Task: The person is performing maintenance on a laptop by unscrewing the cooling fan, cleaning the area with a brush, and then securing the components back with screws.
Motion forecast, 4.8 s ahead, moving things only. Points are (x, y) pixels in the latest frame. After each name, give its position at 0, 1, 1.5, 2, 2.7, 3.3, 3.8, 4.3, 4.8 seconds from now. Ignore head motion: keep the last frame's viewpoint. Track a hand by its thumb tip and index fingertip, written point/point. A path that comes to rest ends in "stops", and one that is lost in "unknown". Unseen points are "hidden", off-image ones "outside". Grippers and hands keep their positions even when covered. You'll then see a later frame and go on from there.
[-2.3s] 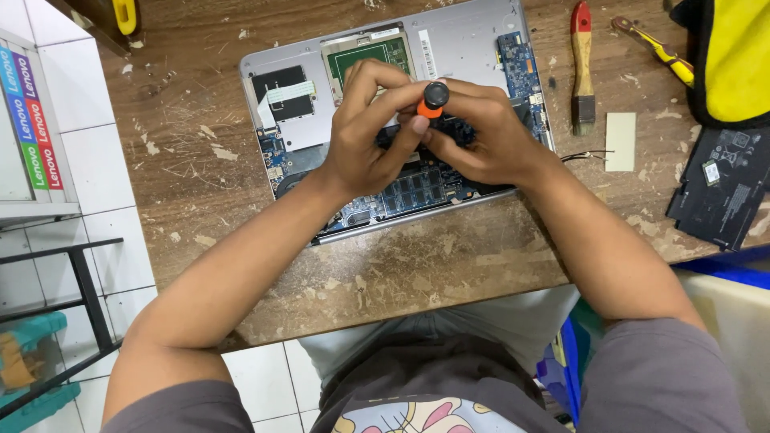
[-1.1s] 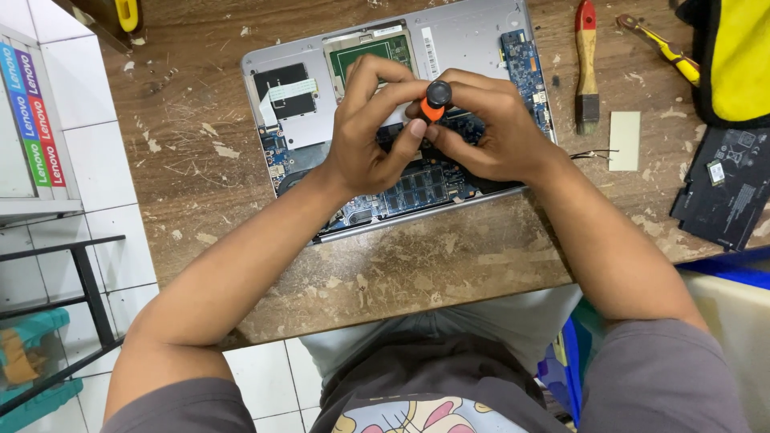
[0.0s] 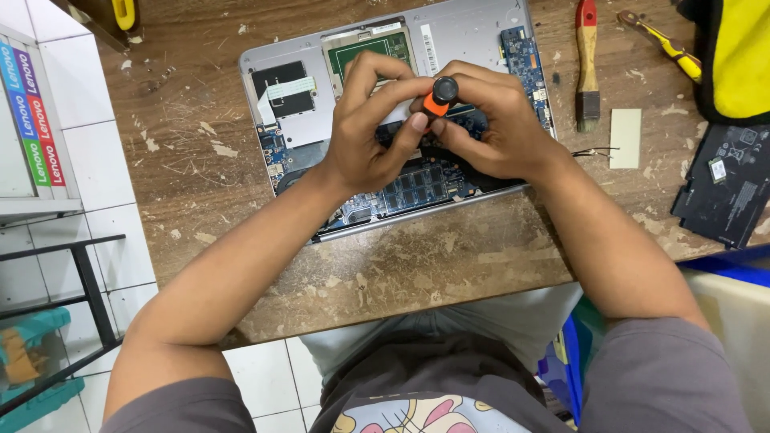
left hand: (421, 112)/(434, 81) (421, 115)/(440, 77) (425, 113)/(443, 80) (430, 114)/(437, 90) (431, 128)/(439, 86) (431, 123)/(442, 89) (420, 120)/(438, 83) (437, 120)/(434, 86) (442, 118)/(431, 89)
right hand: (424, 118)/(419, 112) (421, 125)/(427, 115) (429, 121)/(420, 117) (412, 125)/(436, 112) (417, 130)/(423, 115) (419, 127)/(430, 115) (416, 130)/(415, 113) (420, 124)/(431, 109) (419, 121)/(433, 114)

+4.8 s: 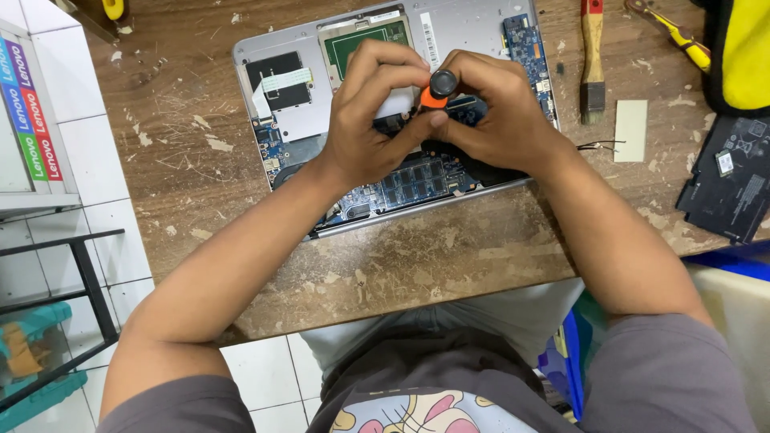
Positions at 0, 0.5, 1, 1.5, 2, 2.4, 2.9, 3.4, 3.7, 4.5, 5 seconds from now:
left hand: (443, 111)/(431, 80) (439, 110)/(433, 81) (438, 108)/(433, 79) (437, 107)/(430, 79) (443, 114)/(435, 82) (433, 110)/(440, 80) (437, 112)/(445, 78) (433, 105)/(439, 78) (447, 119)/(437, 81) (427, 105)/(436, 84) (429, 106)/(437, 77)
right hand: (419, 114)/(434, 106) (417, 120)/(426, 104) (417, 118)/(429, 102) (415, 117)/(431, 102) (417, 118)/(431, 104) (414, 123)/(418, 106) (414, 128)/(410, 110) (417, 124)/(409, 107) (421, 120)/(418, 109) (418, 122)/(409, 105) (422, 121)/(410, 101)

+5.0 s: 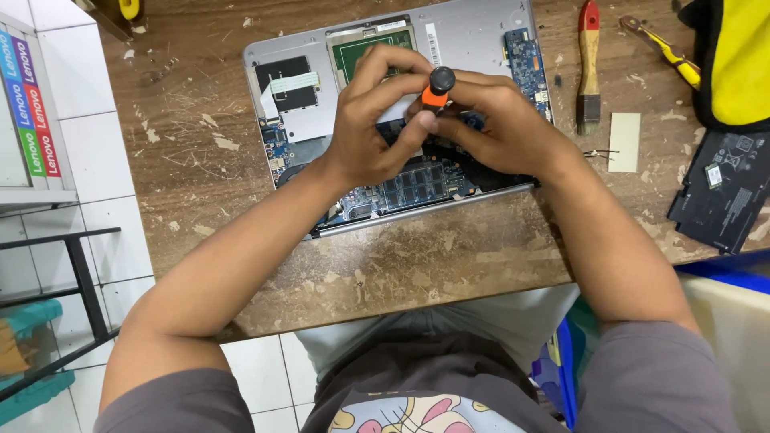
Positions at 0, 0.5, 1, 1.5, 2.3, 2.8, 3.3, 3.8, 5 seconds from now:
orange and black screwdriver: (436, 96) (438, 95) (432, 93) (430, 89) (430, 98) (413, 114) (407, 126) (394, 121) (370, 130)
left hand: (432, 110)/(440, 83) (438, 106)/(441, 80) (434, 107)/(434, 75) (431, 106)/(435, 72) (377, 112)/(421, 64) (367, 95)/(416, 73) (369, 97)/(415, 78) (391, 130)/(417, 95) (394, 153)/(369, 120)
right hand: (425, 125)/(414, 106) (426, 124)/(411, 107) (423, 123)/(407, 99) (425, 114)/(413, 99) (412, 131)/(417, 104) (398, 147)/(402, 127) (391, 153)/(394, 129) (388, 143)/(401, 136) (372, 168)/(371, 147)

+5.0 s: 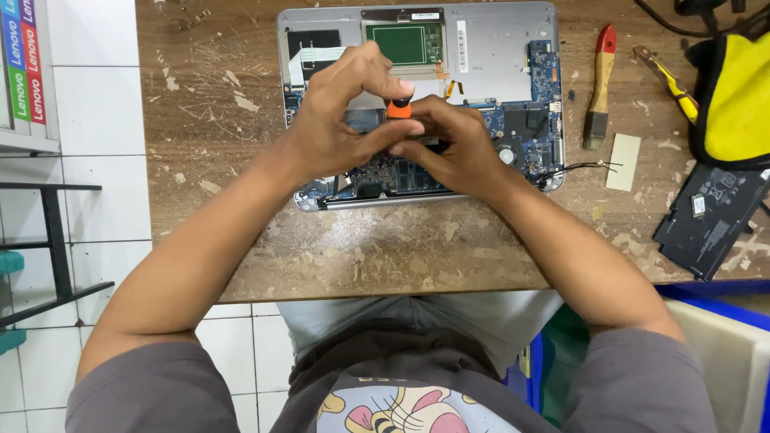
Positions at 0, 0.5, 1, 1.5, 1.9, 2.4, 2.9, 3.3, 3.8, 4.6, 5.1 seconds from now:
orange and black screwdriver: (399, 109) (413, 109) (411, 115) (408, 121) (409, 119) (404, 126) (409, 125) (407, 128) (403, 124) stops
left hand: (422, 134)/(404, 97) (414, 123)/(419, 90) (407, 123)/(424, 99) (426, 134)/(418, 104) (403, 131)/(421, 105) (419, 133)/(413, 110) (412, 132)/(417, 112) (407, 138)/(415, 115) (404, 135)/(413, 109) (408, 134)/(421, 108) (409, 132)/(420, 105)
right hand: (393, 149)/(396, 127) (393, 146)/(393, 128) (399, 143)/(386, 116) (394, 151)/(390, 115) (400, 143)/(402, 135) (396, 148)/(396, 130) (397, 149)/(389, 137) (402, 146)/(384, 135) (402, 143)/(397, 141) (396, 146)/(388, 127) (397, 148)/(392, 129)

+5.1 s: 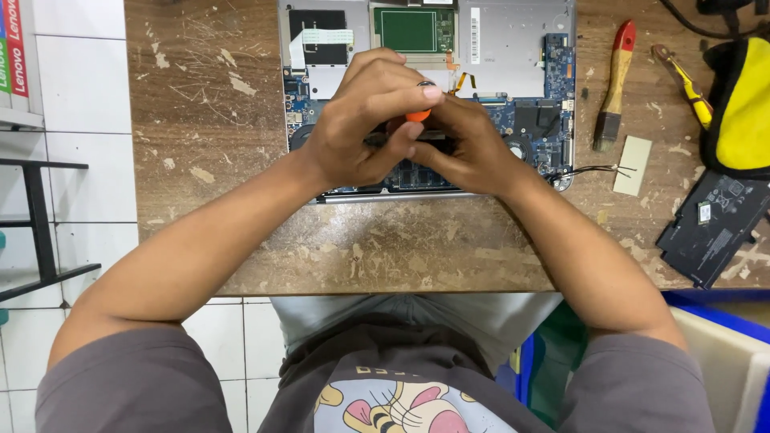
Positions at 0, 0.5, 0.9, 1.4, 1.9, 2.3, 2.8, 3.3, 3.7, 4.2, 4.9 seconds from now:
left hand: (418, 126)/(433, 97) (412, 124)/(433, 100) (422, 129)/(430, 97) (433, 132)/(432, 98) (435, 126)/(442, 96) (417, 113)/(438, 84) (424, 120)/(435, 77) (433, 125)/(424, 74) (421, 119)/(436, 81) (425, 125)/(434, 71) (439, 129)/(439, 88)
right hand: (403, 141)/(398, 121) (406, 140)/(398, 124) (408, 135)/(394, 127) (414, 133)/(398, 122) (403, 133)/(402, 114) (413, 127)/(404, 132) (409, 129)/(390, 118) (404, 133)/(403, 118) (409, 134)/(397, 117) (417, 134)/(399, 116) (415, 134)/(398, 103)

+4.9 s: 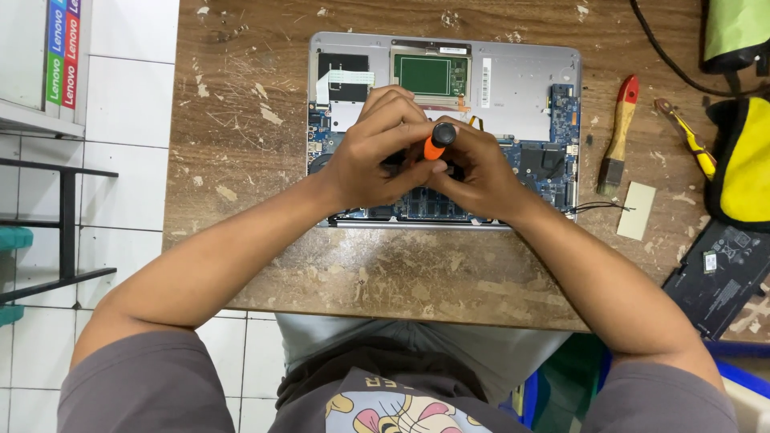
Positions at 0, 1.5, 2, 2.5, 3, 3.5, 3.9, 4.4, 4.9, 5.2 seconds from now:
left hand: (448, 164)/(449, 128) (442, 167)/(436, 146) (433, 162)/(422, 150) (438, 165)/(421, 151) (431, 164)/(414, 155) (427, 168)/(420, 151) (427, 163)/(424, 151) (419, 167)/(426, 148) (416, 165)/(424, 149) (425, 165)/(417, 154)
right hand: (426, 167)/(411, 138) (422, 166)/(404, 147) (422, 166)/(407, 154) (422, 166)/(411, 159) (417, 170)/(413, 155) (416, 170)/(411, 152) (413, 173)/(409, 152) (414, 170)/(408, 158) (417, 168)/(403, 162) (414, 171)/(411, 159)

